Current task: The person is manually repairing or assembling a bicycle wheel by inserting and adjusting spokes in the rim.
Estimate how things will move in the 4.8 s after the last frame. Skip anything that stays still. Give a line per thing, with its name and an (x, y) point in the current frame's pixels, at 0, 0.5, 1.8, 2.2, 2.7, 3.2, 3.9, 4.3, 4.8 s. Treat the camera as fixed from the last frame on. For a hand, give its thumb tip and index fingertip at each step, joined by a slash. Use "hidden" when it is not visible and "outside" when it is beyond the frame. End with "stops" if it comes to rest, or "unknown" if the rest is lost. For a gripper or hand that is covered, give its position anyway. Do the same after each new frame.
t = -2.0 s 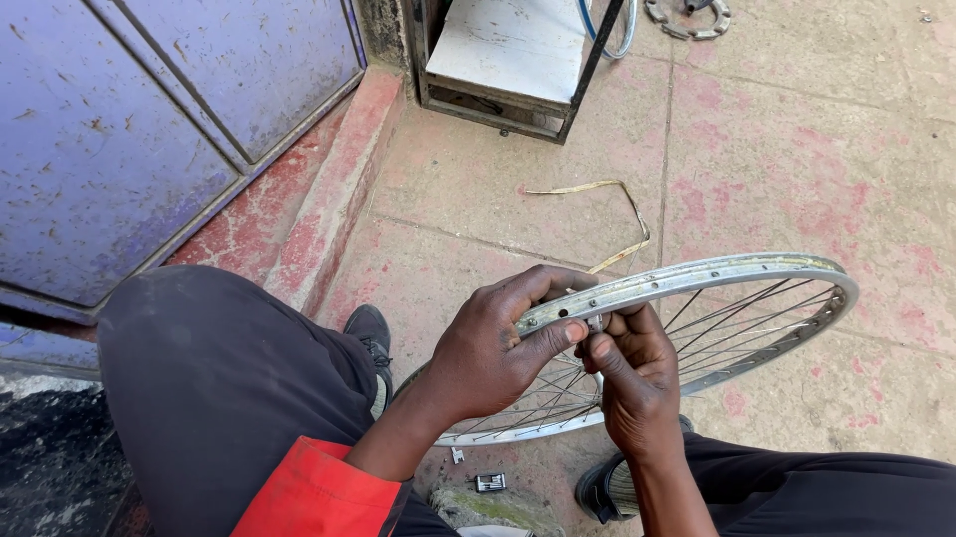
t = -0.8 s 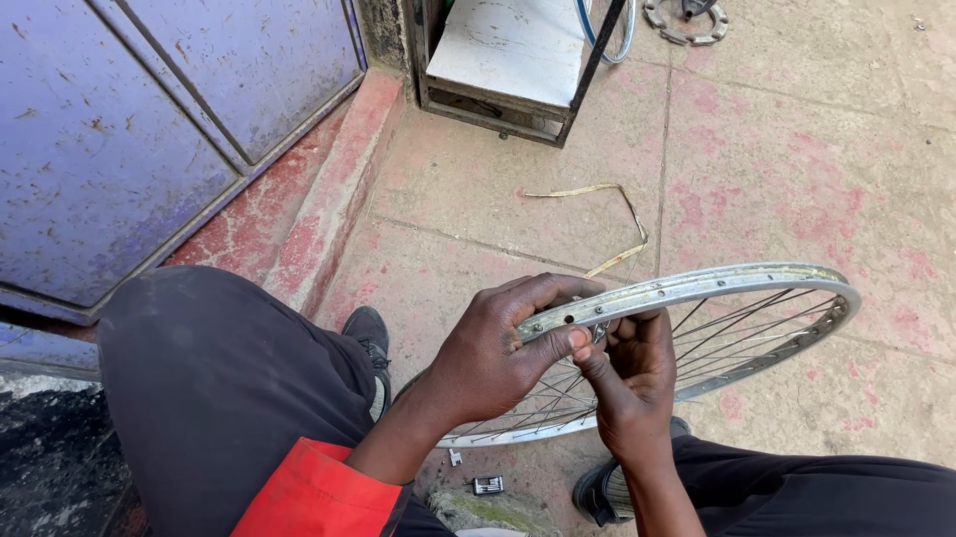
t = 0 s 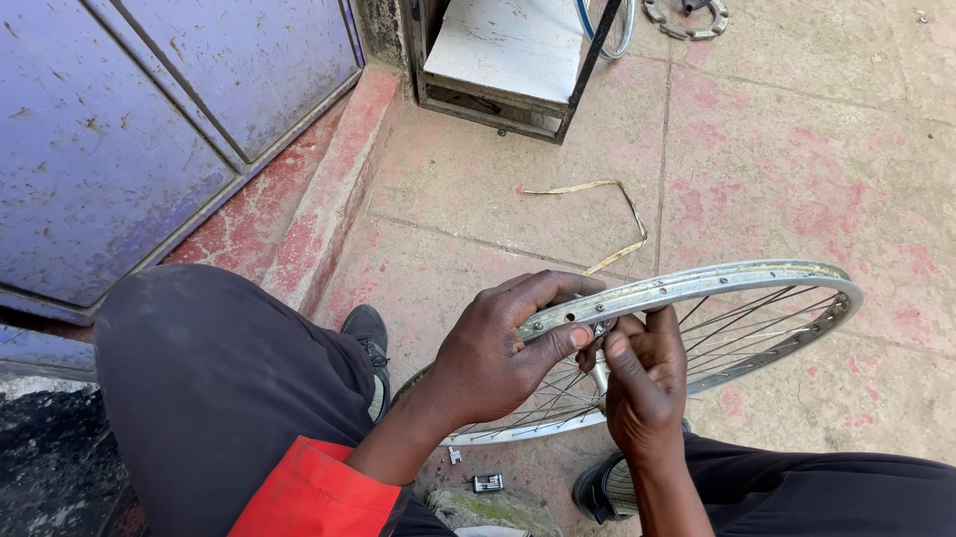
left hand: (583, 332)/(606, 289) (582, 339)/(608, 296) (578, 334)/(605, 293) (590, 344)/(610, 301) (580, 328)/(606, 279) (589, 331)/(611, 305) stops
right hand: (610, 337)/(619, 281) (618, 317)/(613, 312) (609, 342)/(580, 297) (635, 318)/(598, 336) (618, 326)/(601, 360) (612, 336)/(604, 309) (636, 321)/(611, 351) (628, 318)/(616, 329) (615, 340)/(599, 309)

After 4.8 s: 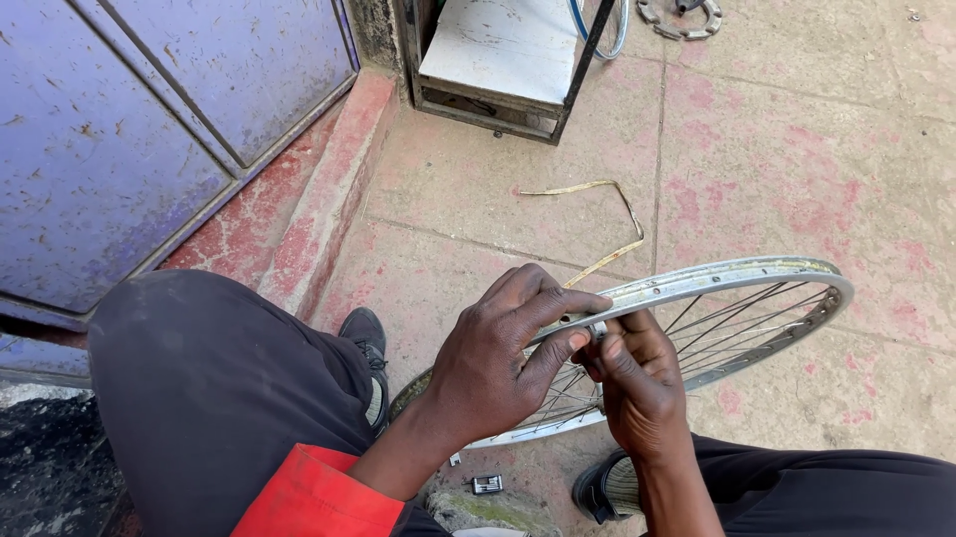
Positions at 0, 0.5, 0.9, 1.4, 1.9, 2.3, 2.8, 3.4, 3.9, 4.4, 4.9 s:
silver spoked bicycle wheel: (624, 351) (631, 356) (628, 353) (675, 345) (640, 324) (617, 316) (631, 326) (633, 326) (647, 338) stops
small round metal spoke wrench: (597, 330) (602, 333) (603, 334) (596, 349) (595, 331) (594, 316) (598, 319) (598, 331) (620, 338) (606, 332) (602, 337)
left hand: (583, 335)/(606, 306) (582, 337)/(610, 307) (582, 340)/(612, 309) (578, 349)/(605, 325) (583, 322)/(612, 283) (565, 307)/(576, 284) (576, 321)/(590, 303) (582, 332)/(602, 311) (593, 349)/(615, 320) (582, 338)/(606, 314) (588, 341)/(609, 313)
right hand: (607, 339)/(591, 308) (633, 319)/(589, 341) (625, 316)/(605, 340) (608, 343)/(603, 363) (562, 351)/(567, 376) (592, 323)/(604, 291) (610, 326)/(592, 296) (593, 346)/(608, 305) (635, 313)/(619, 330) (630, 329)/(620, 360) (631, 342)/(605, 279)

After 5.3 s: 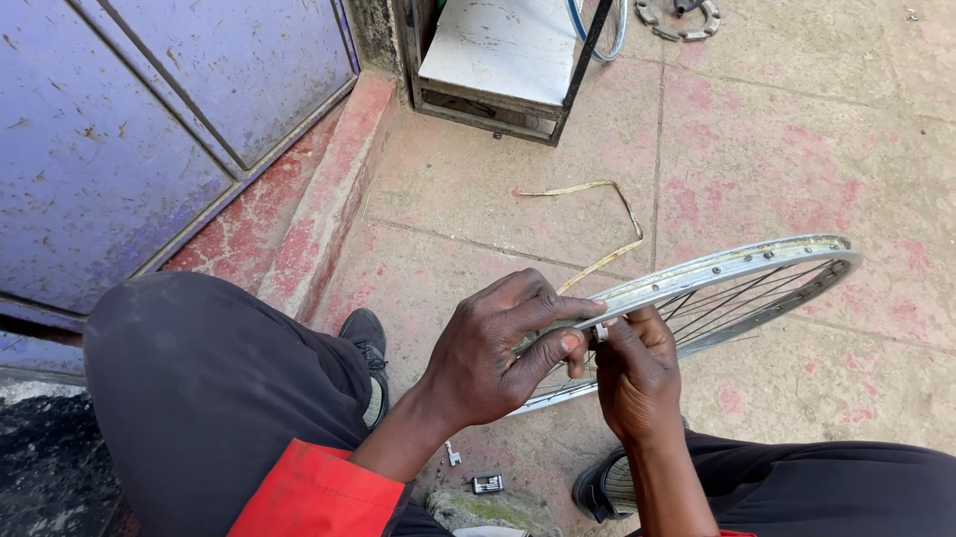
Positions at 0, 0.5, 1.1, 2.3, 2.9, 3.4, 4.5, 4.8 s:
right hand: (606, 315)/(598, 317) (632, 308)/(595, 338) (602, 329)/(580, 318) (630, 325)/(605, 295) (633, 312)/(600, 309) (608, 322)/(591, 319) (646, 315)/(598, 289) (620, 327)/(618, 350)

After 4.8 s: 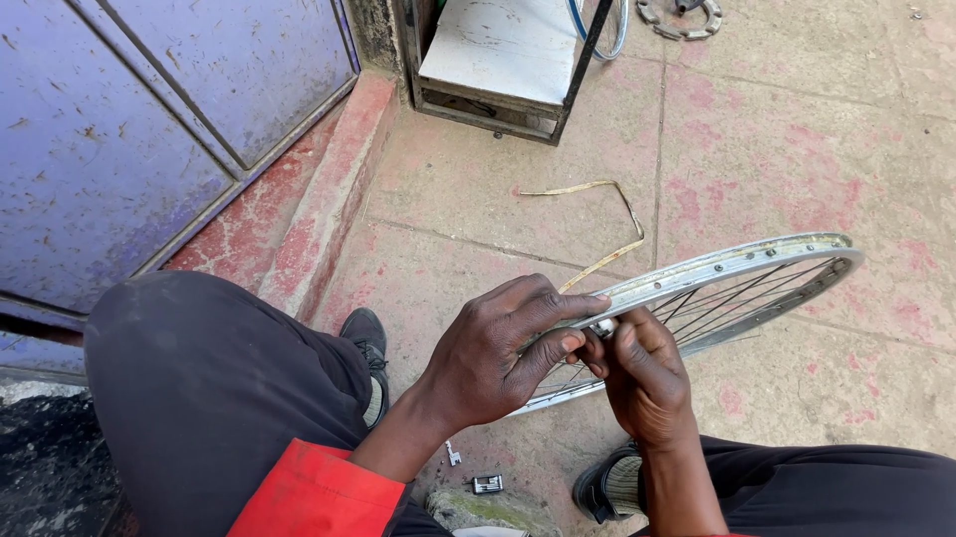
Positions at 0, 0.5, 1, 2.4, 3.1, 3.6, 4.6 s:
small round metal spoke wrench: (603, 327) (594, 332) (603, 328) (597, 338) (597, 333) (595, 335) (503, 395)
left hand: (576, 335)/(604, 302) (575, 333)/(602, 304) (577, 333)/(604, 304) (581, 342)/(608, 315) (581, 333)/(602, 285) (573, 334)/(602, 303) (557, 299)/(591, 264)
right hand: (620, 327)/(617, 350) (629, 328)/(597, 284) (613, 318)/(603, 325) (629, 317)/(610, 339) (612, 335)/(608, 331) (611, 316)/(592, 343) (511, 368)/(504, 372)

